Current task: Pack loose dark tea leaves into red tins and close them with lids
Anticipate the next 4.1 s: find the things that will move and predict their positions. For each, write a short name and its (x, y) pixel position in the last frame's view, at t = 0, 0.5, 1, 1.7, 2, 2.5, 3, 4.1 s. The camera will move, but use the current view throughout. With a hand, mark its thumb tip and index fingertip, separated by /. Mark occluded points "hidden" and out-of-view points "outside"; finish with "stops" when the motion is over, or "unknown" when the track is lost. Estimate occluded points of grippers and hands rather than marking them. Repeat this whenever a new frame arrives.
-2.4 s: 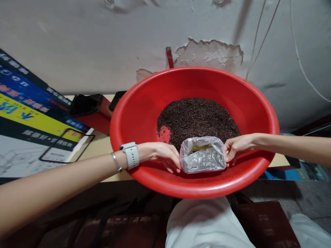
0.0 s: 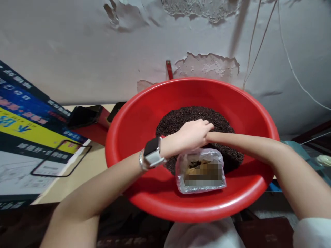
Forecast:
red tin lined with clear plastic bag: (201, 172) (201, 172) (199, 173) (201, 162) stops
left hand: (205, 134)/(212, 130) (192, 126)/(195, 128) (191, 161)/(203, 157) (198, 150)/(198, 153) (204, 150)/(200, 151) (196, 112)/(201, 116) (191, 143)/(188, 135) unknown

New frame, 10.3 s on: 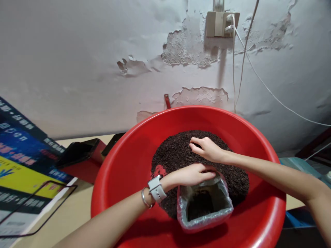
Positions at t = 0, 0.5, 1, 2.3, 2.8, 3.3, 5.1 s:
left hand: (214, 176)/(219, 175) (213, 173)/(214, 181) (215, 173)/(208, 184) (215, 173)/(205, 184) unknown
right hand: (191, 146)/(192, 150) (196, 207)/(191, 206) (195, 147)/(194, 149) (191, 150)/(192, 155) (191, 222)/(193, 205) (192, 153)/(195, 156) (206, 176)/(203, 165)

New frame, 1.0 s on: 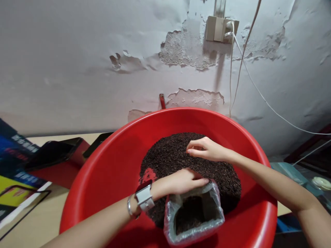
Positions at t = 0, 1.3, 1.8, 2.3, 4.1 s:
right hand: (189, 153)/(188, 154) (185, 155)/(185, 160) (180, 237)/(184, 217) (185, 158)/(188, 161) (198, 182)/(197, 169)

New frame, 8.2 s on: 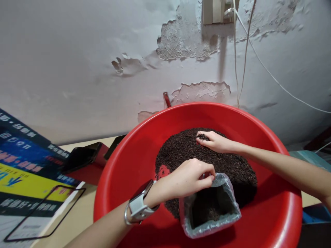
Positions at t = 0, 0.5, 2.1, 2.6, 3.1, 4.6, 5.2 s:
left hand: (211, 178)/(213, 183) (196, 170)/(196, 170) (188, 178)/(185, 166) (193, 161)/(196, 157) (218, 199)/(230, 196) (190, 139)/(194, 149) (193, 147)/(194, 156)
right hand: (195, 142)/(197, 145) (196, 184)/(195, 182) unknown

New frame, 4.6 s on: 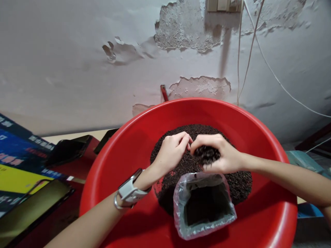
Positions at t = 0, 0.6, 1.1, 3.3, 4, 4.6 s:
handful of dark tea leaves: hidden hidden hidden hidden (192, 159) (202, 169)
handful of dark tea leaves: hidden hidden hidden hidden (201, 153) (205, 126)
left hand: (188, 136)/(191, 147) (190, 145)/(191, 153) (190, 148)/(188, 157) (196, 163)/(186, 157) (199, 165)/(195, 154) (215, 180)/(213, 163)
right hand: (202, 167)/(193, 158) (205, 225)/(189, 213) (202, 224)/(200, 206) (210, 164)/(211, 150) (199, 159)/(196, 150) (200, 133)/(202, 129)

